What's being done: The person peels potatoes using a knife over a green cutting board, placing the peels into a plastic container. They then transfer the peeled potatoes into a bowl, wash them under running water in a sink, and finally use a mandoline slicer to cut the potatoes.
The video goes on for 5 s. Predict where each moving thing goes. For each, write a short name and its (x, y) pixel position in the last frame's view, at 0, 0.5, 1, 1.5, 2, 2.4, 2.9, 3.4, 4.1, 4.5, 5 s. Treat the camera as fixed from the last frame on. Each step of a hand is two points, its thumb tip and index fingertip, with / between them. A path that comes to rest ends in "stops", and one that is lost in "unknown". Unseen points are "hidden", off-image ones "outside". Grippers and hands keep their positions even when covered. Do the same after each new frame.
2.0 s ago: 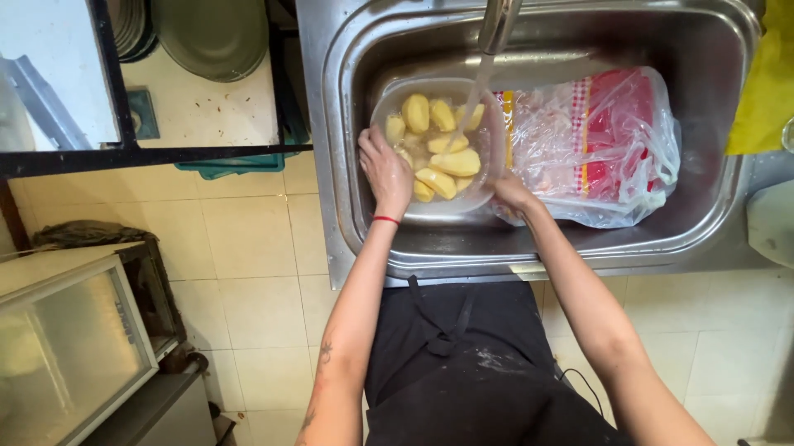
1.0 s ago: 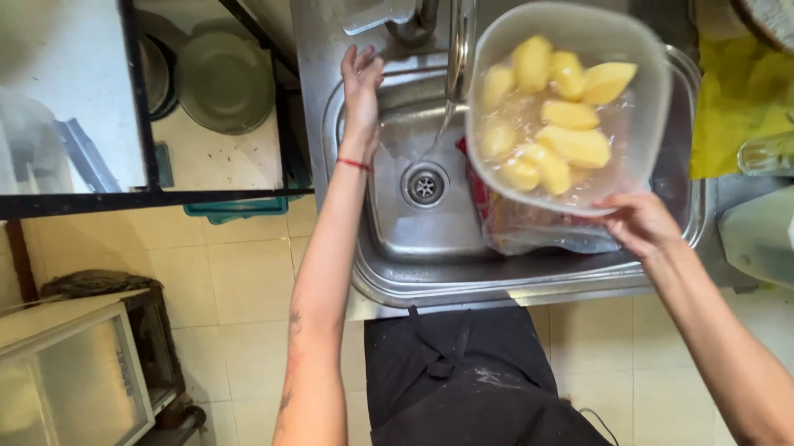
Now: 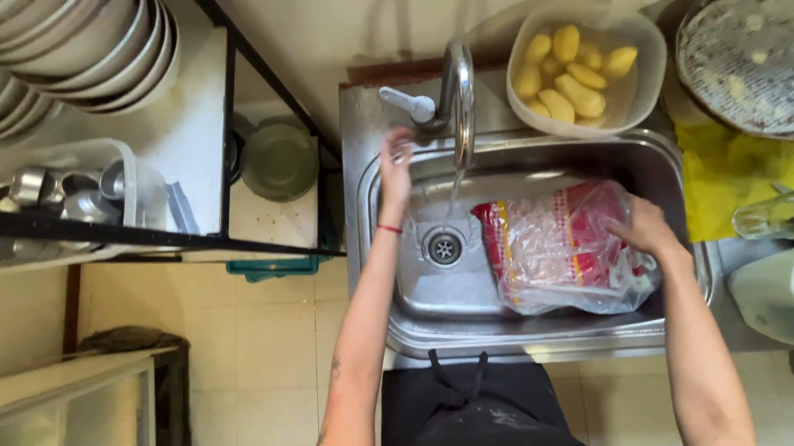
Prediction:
red food package in a clear plastic bag: (568, 248) (559, 256) (459, 248) (460, 252) (472, 239) (466, 238) (461, 235) (459, 228) (473, 226) stops
left hand: (412, 157)/(408, 136) (456, 222)/(460, 208) (451, 222)/(448, 210) (452, 216)/(450, 203) (439, 246)/(434, 230) (459, 252)/(455, 236) (466, 266)/(449, 228) (468, 271)/(451, 231) (467, 266)/(449, 231) (462, 278)/(425, 231) (471, 262)/(456, 238)
right hand: (605, 221)/(624, 192) (594, 246)/(619, 237) (492, 236)/(526, 231) (454, 211)/(449, 210) (451, 218)/(452, 223) (454, 225)/(456, 228) (458, 244)/(451, 224) (470, 259)/(460, 234) (485, 242)/(478, 225) (499, 244)/(496, 211) (496, 266)/(494, 231)

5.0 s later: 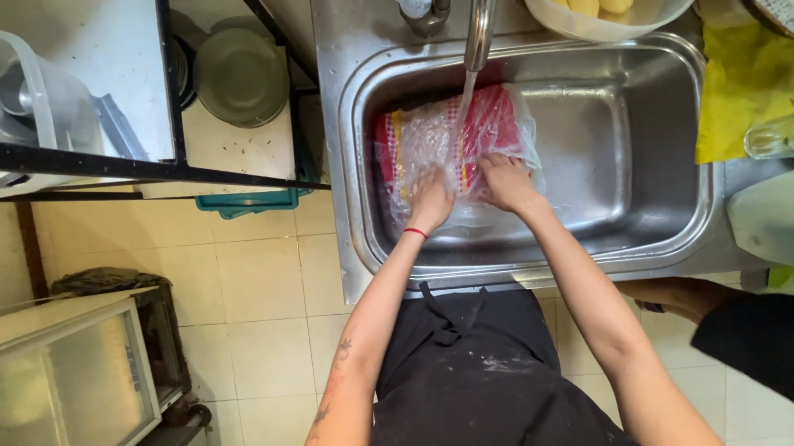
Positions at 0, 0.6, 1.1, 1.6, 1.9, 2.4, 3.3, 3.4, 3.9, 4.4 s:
translucent plastic bowl of peeled potatoes: (608, 12) (608, 12) outside outside (616, 60) (581, 313) outside outside outside outside
left hand: (453, 194)/(438, 168) (454, 181)/(442, 181) (445, 169)/(439, 173) (441, 182)/(435, 174) (429, 222)/(430, 210) (504, 284)/(503, 225) outside outside outside outside
right hand: (479, 197)/(478, 160) (559, 138)/(547, 128) (625, 10)/(599, 23) (610, 51)/(583, 53) (613, 154)/(607, 150) (559, 373)/(558, 340) outside outside outside outside

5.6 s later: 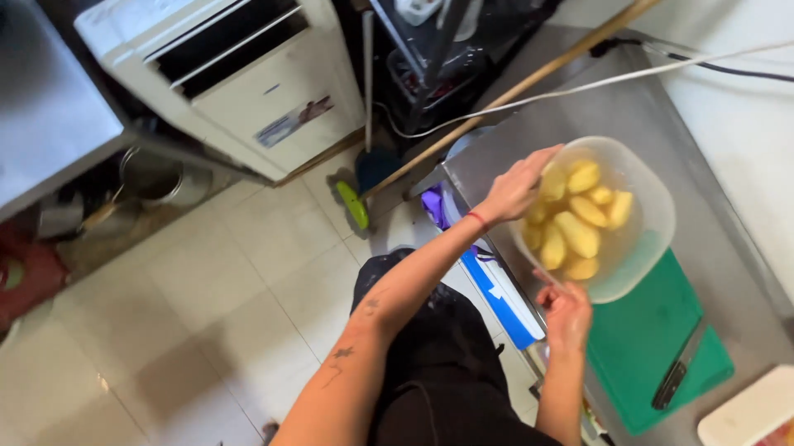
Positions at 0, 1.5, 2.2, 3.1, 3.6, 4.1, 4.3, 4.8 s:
translucent plastic bowl of peeled potatoes: (593, 219) (586, 183) stops
beige mandoline slicer: hidden hidden hidden hidden outside (336, 12) (338, 38) (270, 172)
left hand: (531, 180)/(561, 148) (100, 281)/(112, 283) (237, 28)/(247, 41) (284, 101)/(286, 107) (277, 108)/(284, 112) (252, 96)/(263, 94) (247, 94)/(255, 89) (265, 186)/(295, 181)
right hand: (568, 283)/(551, 287) (236, 204)/(235, 202) (344, 19)/(340, 14) outside (340, 4)/outside (360, 61)/(344, 32) (357, 96)/(345, 65) (233, 238)/(209, 228)

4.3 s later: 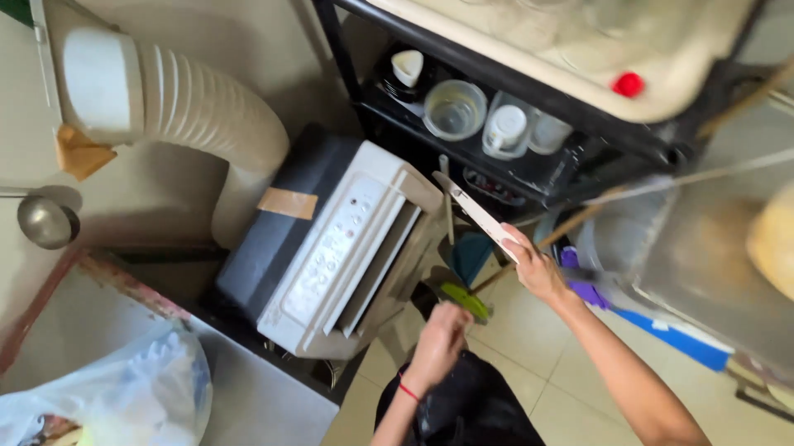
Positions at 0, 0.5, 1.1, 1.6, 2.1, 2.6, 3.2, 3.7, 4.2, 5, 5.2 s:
beige mandoline slicer: (478, 217) (546, 414) outside outside outside outside outside outside outside outside outside
left hand: (458, 332)/(467, 325) (547, 430)/(539, 389) outside outside outside outside outside outside outside outside outside
right hand: (522, 260)/(506, 242) outside outside outside outside outside outside outside outside outside outside

